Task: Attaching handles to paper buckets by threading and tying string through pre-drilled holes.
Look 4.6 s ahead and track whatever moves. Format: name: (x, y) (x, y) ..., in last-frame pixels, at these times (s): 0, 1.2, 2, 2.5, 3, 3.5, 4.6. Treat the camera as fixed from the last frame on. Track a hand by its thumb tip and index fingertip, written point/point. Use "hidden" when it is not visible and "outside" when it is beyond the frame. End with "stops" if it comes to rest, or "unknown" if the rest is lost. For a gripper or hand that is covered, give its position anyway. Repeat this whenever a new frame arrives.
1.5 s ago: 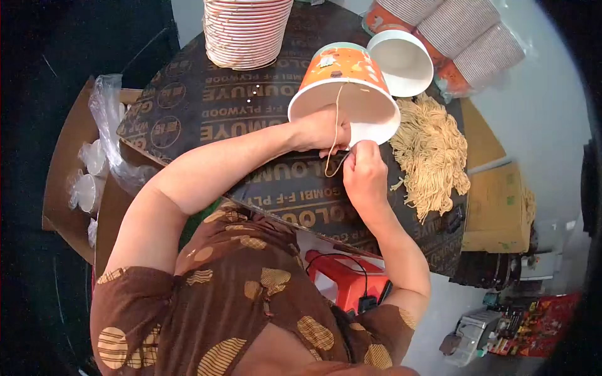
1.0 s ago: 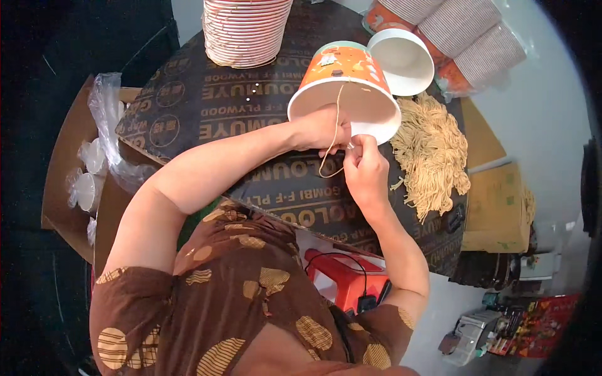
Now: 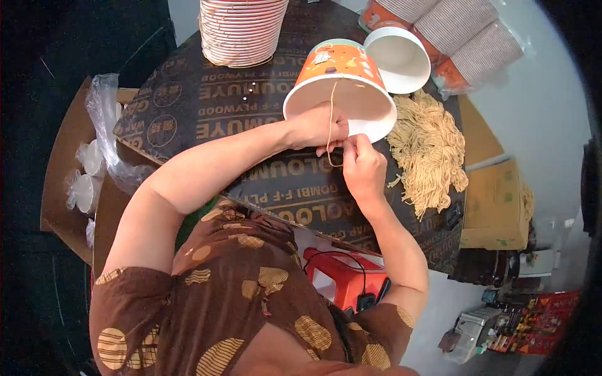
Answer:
tan string handle: (330, 125) (334, 121) (336, 122) (336, 123) (337, 125) (337, 122) (340, 114)
left hand: (346, 135)/(340, 142) (337, 135)/(332, 136) (335, 140)/(331, 141) (337, 140)/(333, 141) (337, 139)/(334, 140) (333, 144)/(331, 143) (333, 132)/(335, 130)
right hand: (348, 141)/(351, 143) (347, 141)/(354, 138) (346, 142)/(348, 143) (343, 144)/(348, 145) (347, 145)/(346, 142) (347, 140)/(343, 142) (344, 154)/(346, 157)

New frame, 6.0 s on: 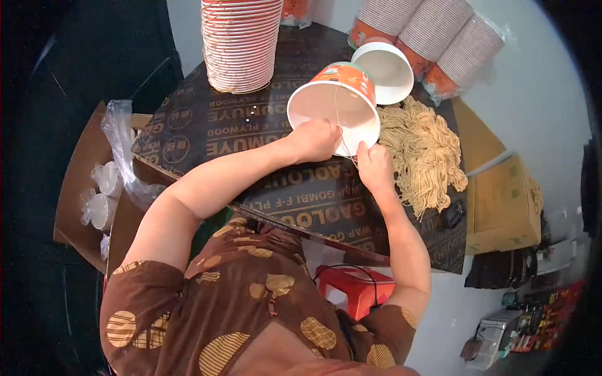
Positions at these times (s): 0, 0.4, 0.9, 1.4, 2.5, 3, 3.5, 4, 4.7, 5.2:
orange Halloween paper bucket: (336, 104) (334, 104) (328, 108) (274, 108) hidden outside outside outside outside outside
left hand: (336, 139)/(329, 140) (320, 143)/(313, 138) (325, 109)/(299, 59) (245, 112)/(222, 50) unknown
right hand: (359, 143)/(362, 157) (362, 139)/(359, 153) (359, 139)/(371, 124) (348, 165)/(362, 127) (361, 148)/(358, 137) (356, 152)/(356, 145) (353, 151)/(351, 147) (352, 152)/(351, 149) (353, 150)/(352, 147) (356, 146)/(357, 145)

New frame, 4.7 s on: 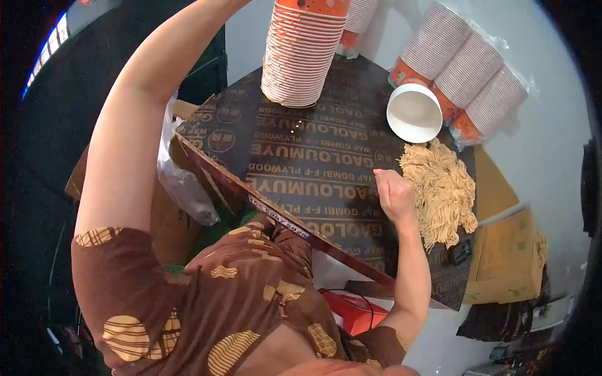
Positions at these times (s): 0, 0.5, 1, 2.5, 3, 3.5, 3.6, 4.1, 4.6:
orange Halloween paper bucket: (414, 114) (414, 114) (415, 113) (402, 108) (405, 116) (387, 129) (385, 135) (372, 144) (362, 157)
left hand: outside (355, 94)/(344, 88) (400, 89)/(401, 83) (388, 84)/(387, 81) (394, 89)/(394, 87) (355, 107)/(354, 114) (355, 112)/(355, 117) (347, 90)/(356, 105) (347, 95)/(363, 121)
right hand: (380, 176)/(379, 174) (383, 174)/(383, 173) (384, 176)/(385, 177) (396, 174)/(397, 174) (401, 172)/(400, 173) (405, 171)/(400, 185) (398, 170)/(394, 185) (398, 171)/(389, 184) (395, 172)/(386, 187)

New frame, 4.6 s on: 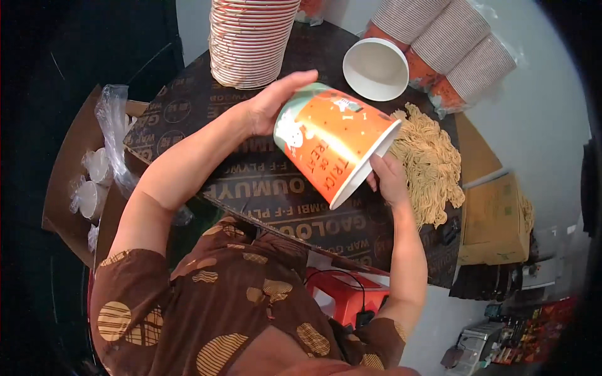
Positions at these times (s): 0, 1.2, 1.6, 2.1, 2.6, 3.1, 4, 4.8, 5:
orange Halloween paper bucket: (336, 141) (354, 124) (341, 125) (359, 120) (358, 115) (357, 113) (355, 111) (339, 115) (329, 119)
left hand: (313, 70)/(334, 99) (319, 137)/(322, 54) (324, 111)/(323, 62) (330, 113)/(327, 103) (342, 156)/(346, 148) (345, 157)/(343, 150) (328, 164)/(331, 155) (315, 90)/(299, 68) (333, 119)/(332, 56)
right hand: (375, 152)/(365, 168) (376, 160)/(371, 159) (372, 162)/(367, 160) (355, 165)/(357, 150) (353, 163)/(358, 157) (345, 164)/(353, 163) (342, 161)/(352, 165) (333, 172)/(336, 165) (338, 172)/(337, 164)

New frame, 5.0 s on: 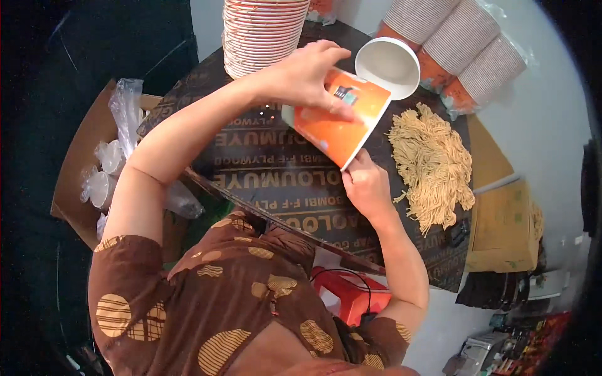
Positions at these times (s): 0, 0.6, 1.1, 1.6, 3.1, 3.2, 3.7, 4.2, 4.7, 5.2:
orange Halloween paper bucket: (339, 115) (367, 134) (363, 132) (361, 135) (355, 117) (354, 118) (357, 114) (359, 120) (353, 107) (348, 101)
left hand: (343, 114)/(343, 53) (343, 167)/(370, 99) (347, 166)/(369, 94) unknown
right hand: (348, 168)/(346, 161) (401, 152)/(381, 142) (366, 169)/(360, 159) (393, 161)/(378, 157) (347, 173)/(351, 174) (345, 172)/(350, 174) (345, 165)/(352, 169) (406, 144)/(395, 149) (427, 157)/(427, 156) (445, 159)/(446, 157)

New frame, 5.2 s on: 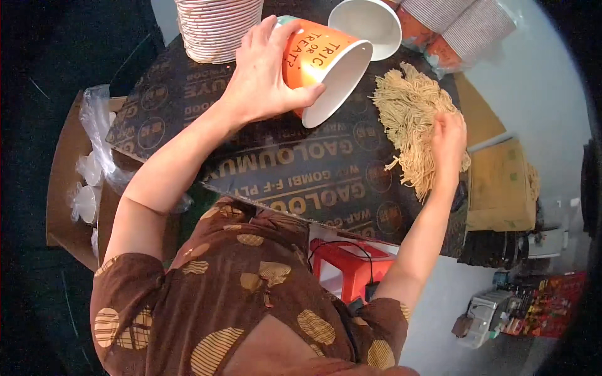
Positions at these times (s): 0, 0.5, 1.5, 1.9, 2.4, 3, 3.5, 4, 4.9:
orange Halloween paper bucket: (323, 66) (324, 72) (327, 67) (334, 71) (342, 76) (348, 84) (342, 95) (340, 101) (333, 96)
tan string handle: hidden hidden (337, 145) (381, 167) (396, 190) (401, 192) (394, 194) (393, 190) (371, 191)
left hand: (315, 90)/(298, 23) (315, 95)/(299, 27) (316, 101)/(301, 26) (314, 70)/(293, 22) (295, 30)/(325, 48) (312, 40)/(343, 56) (307, 45)/(325, 71) (305, 41)/(329, 66) (295, 44)/(304, 66)
right hand: (436, 121)/(437, 119) (437, 132)/(438, 127) (348, 150)/(349, 148) (387, 172)/(387, 173) (399, 192)/(398, 196) (405, 193)/(403, 195) (398, 196)/(396, 199) (396, 194)/(395, 195) (373, 194)/(371, 197)

